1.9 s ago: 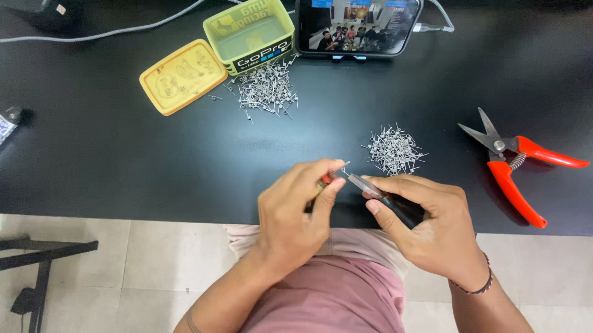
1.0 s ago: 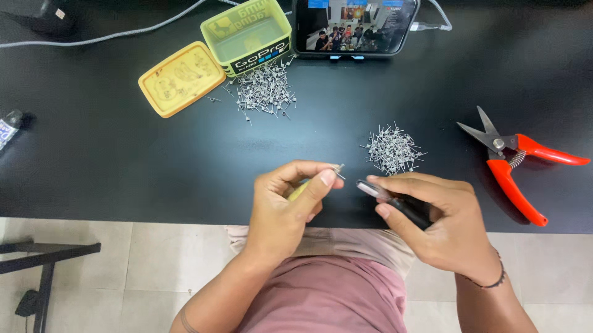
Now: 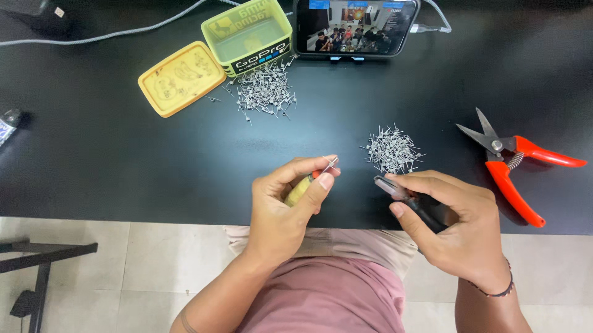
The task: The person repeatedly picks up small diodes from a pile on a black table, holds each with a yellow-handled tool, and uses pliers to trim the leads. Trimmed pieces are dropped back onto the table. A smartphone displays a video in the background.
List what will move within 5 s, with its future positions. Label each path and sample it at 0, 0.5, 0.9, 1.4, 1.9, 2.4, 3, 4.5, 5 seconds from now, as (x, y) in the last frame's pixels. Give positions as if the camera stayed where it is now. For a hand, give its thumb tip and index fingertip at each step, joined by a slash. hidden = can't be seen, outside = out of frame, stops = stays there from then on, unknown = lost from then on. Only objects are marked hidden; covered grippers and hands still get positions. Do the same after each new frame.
yellow-handled tool: (301, 189) (297, 190) (297, 189) (297, 191) (295, 186) (266, 156) (337, 216) (308, 200) (307, 197)
black-handled pliers: (409, 198) (373, 194) (369, 192) (372, 188) (386, 187) (437, 194) (448, 196) (387, 204) (382, 206)
small diode: hidden hidden hidden hidden hidden hidden (406, 189) (349, 181) (345, 181)
left hand: (329, 178)/(333, 164) (322, 171)/(332, 163) (321, 170)/(331, 163) (325, 174)/(329, 166) (321, 169)/(327, 160) (280, 142)/(280, 123) (366, 210)/(380, 183) (340, 187)/(341, 182) (339, 183)/(335, 197)
right hand: (394, 202)/(390, 179) (364, 186)/(365, 175) (361, 183)/(362, 173) (364, 180)/(364, 170) (373, 180)/(377, 168) (422, 183)/(426, 191) (410, 188)/(411, 193) (369, 208)/(370, 178) (368, 213)/(366, 182)

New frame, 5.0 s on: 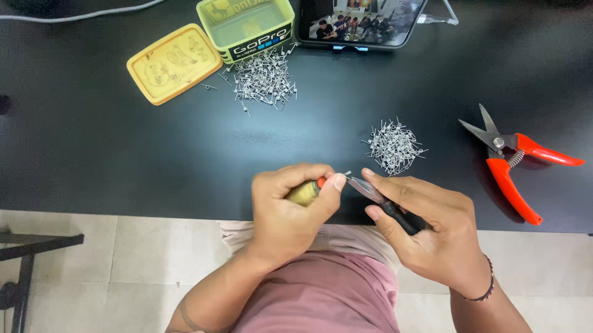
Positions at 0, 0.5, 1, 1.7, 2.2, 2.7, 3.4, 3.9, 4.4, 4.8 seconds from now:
yellow-handled tool: (306, 191) (301, 192) (303, 189) (315, 176) (319, 172) (315, 180) (310, 190) (307, 195) (304, 190) (267, 155)
black-handled pliers: (384, 202) (390, 203) (383, 195) (379, 191) (383, 191) (387, 196) (386, 198) (386, 198) (408, 200) (450, 184)
small diode: (346, 176) (342, 173) (339, 164) (339, 157) (342, 156) (350, 165) (347, 169) (348, 172) (345, 168) hidden
left hand: (340, 177)/(335, 192) (333, 173)/(329, 159) (336, 182)/(340, 165) (329, 163)/(336, 153) (332, 166)/(339, 154) (339, 170)/(344, 163) (342, 184)/(343, 167) (341, 181)/(346, 169) (335, 173)/(343, 169) (289, 142)/(262, 96)
right hand: (368, 208)/(368, 176) (371, 209)/(371, 178) (365, 197)/(367, 170) (367, 200)/(364, 170) (369, 198)/(366, 169) (371, 202)/(368, 175) (369, 202)/(366, 176) (370, 203)/(366, 178) (392, 204)/(390, 175) (440, 180)/(440, 189)

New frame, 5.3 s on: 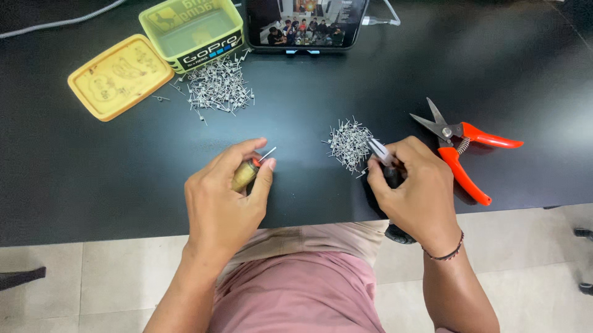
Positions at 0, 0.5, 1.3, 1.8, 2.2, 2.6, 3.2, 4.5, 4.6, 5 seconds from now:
yellow-handled tool: (246, 172) (301, 205) (287, 203) (263, 195) (264, 196) (263, 194) (261, 196) (273, 181) (273, 180) (266, 188)
black-handled pliers: (389, 166) (417, 179) (384, 201) (368, 196) (344, 196) (341, 196) (352, 195) (343, 189) (342, 189) (347, 191)
small diode: hidden (375, 178) (328, 183) (297, 172) (303, 173) (302, 173) (299, 175) (297, 158) (298, 157) (304, 165)
left hand: (268, 162)/(264, 142) (325, 208)/(332, 174) (321, 193)/(331, 177) (293, 179)/(298, 172) (297, 182)/(299, 173) (295, 176)/(303, 186) (292, 178)/(284, 160) (290, 164)/(289, 155) (289, 164)/(286, 155) (292, 177)/(303, 165)
right hand: (375, 162)/(380, 163) (367, 184)/(386, 179) (339, 200)/(352, 184) (355, 205)/(350, 163) (324, 201)/(324, 170) (323, 204)/(323, 172) (334, 202)/(335, 168) (329, 198)/(326, 168) (329, 198)/(326, 168) (332, 198)/(331, 169)

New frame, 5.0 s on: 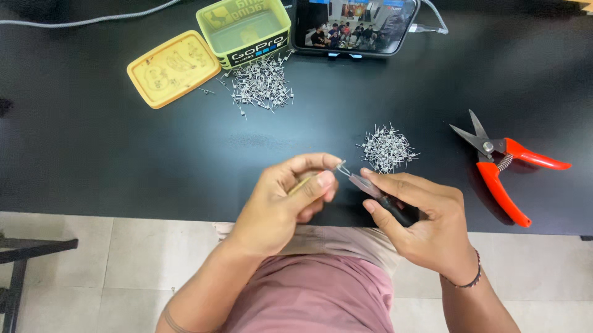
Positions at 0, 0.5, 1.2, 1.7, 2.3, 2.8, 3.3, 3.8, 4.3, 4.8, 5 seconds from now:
yellow-handled tool: (301, 185) (313, 187) (308, 189) (309, 193) (310, 233) (321, 260) (275, 187) (281, 167) (333, 231) (322, 201) (304, 192)
black-handled pliers: (382, 196) (384, 198) (384, 199) (387, 202) (417, 253) (400, 278) (447, 224) (425, 193) (452, 209) (426, 206) (394, 204)
small diode: (341, 166) (347, 168) (348, 174) (349, 177) (338, 256) (344, 289) hidden hidden hidden hidden hidden
small diode: hidden hidden hidden hidden (406, 181) (406, 181) (406, 181) (400, 191) (395, 202) (369, 185) (337, 173)
left hand: (329, 177)/(339, 166) (341, 180)/(342, 165) (335, 185)/(344, 175) (341, 178)/(346, 176) (339, 257)/(335, 217) (348, 289)/(353, 260) (308, 159)/(312, 167) (305, 158)/(299, 124) (374, 219)/(387, 196) (357, 192)/(368, 179) (337, 180)/(328, 156)
right hand: (365, 202)/(367, 173) (367, 205)/(368, 176) (368, 203)/(367, 177) (370, 207)/(371, 180) (389, 247)/(397, 219) (382, 278)/(383, 249) (432, 211)/(437, 196) (407, 183)/(409, 184) (398, 207)/(412, 208) (382, 214)/(400, 190) (381, 214)/(373, 178)

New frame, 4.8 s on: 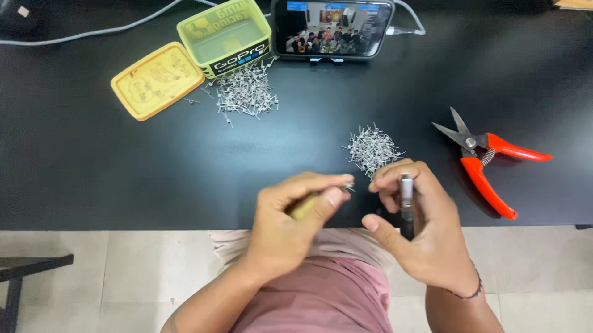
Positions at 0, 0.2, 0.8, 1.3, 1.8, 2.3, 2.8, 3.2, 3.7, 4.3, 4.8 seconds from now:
yellow-handled tool: (306, 205) (289, 197) (288, 201) (291, 199) (285, 199) (288, 200) (297, 185) (306, 179) (301, 184) (297, 189) (295, 196)
black-handled pliers: (407, 205) (376, 204) (367, 201) (360, 202) (374, 206) (365, 199) (365, 194) (366, 194) (372, 196) stops
small diode: (349, 187) (319, 176) (327, 181) (321, 179) (323, 176) (321, 175) (322, 163) (324, 163) (336, 170) (337, 174) (335, 178)
left hand: (340, 194)/(350, 181) (320, 184)/(312, 161) (323, 190)/(320, 181) (315, 178)/(311, 186) (314, 182)/(324, 177) (319, 191)/(323, 175) (316, 170)/(317, 160) (313, 167)/(321, 160) (324, 176)/(329, 169) (320, 178)/(331, 177) (323, 190)/(331, 179)
right hand: (365, 215)/(381, 190) (364, 215)/(355, 180) (348, 207)/(348, 177) (345, 211)/(343, 178) (357, 213)/(358, 183) (347, 205)/(348, 177) (352, 204)/(351, 175) (354, 203)/(354, 174) (359, 204)/(358, 177) (358, 204)/(356, 177) (356, 205)/(353, 180)

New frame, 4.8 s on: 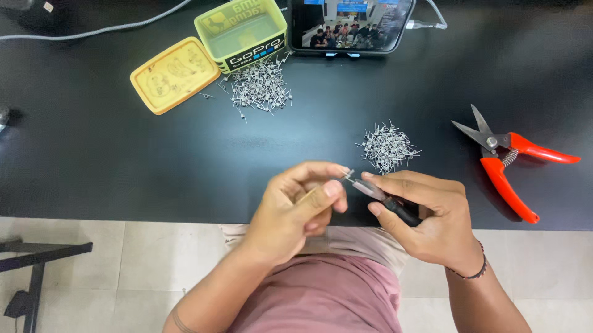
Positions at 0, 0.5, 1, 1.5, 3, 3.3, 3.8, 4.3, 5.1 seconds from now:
yellow-handled tool: (308, 191) (308, 188) (302, 185) (302, 184) (285, 167) (285, 168) (320, 210) (340, 209) (308, 191)
black-handled pliers: (385, 198) (386, 197) (378, 196) (381, 195) (433, 163) (435, 163) (459, 179) (435, 198) (390, 194)
small diode: (348, 175) (348, 170) (341, 164) (342, 163) (300, 58) stops
small diode: hidden hidden hidden hidden hidden hidden (418, 174) (387, 190) (346, 170)
left hand: (336, 187)/(344, 176) (341, 175)/(346, 170) (334, 168)/(339, 166) (333, 165)/(340, 164) (307, 155)/(305, 143) (305, 156)/(305, 147) (351, 198)/(368, 171) (377, 208)/(379, 185) (339, 176)/(341, 176)
right hand: (369, 203)/(366, 177) (371, 208)/(369, 175) (367, 192)/(371, 177) (372, 189)/(373, 175) (422, 158)/(425, 159) (425, 160)/(426, 161) (423, 174)/(422, 177) (388, 194)/(397, 196) (372, 199)/(371, 177)

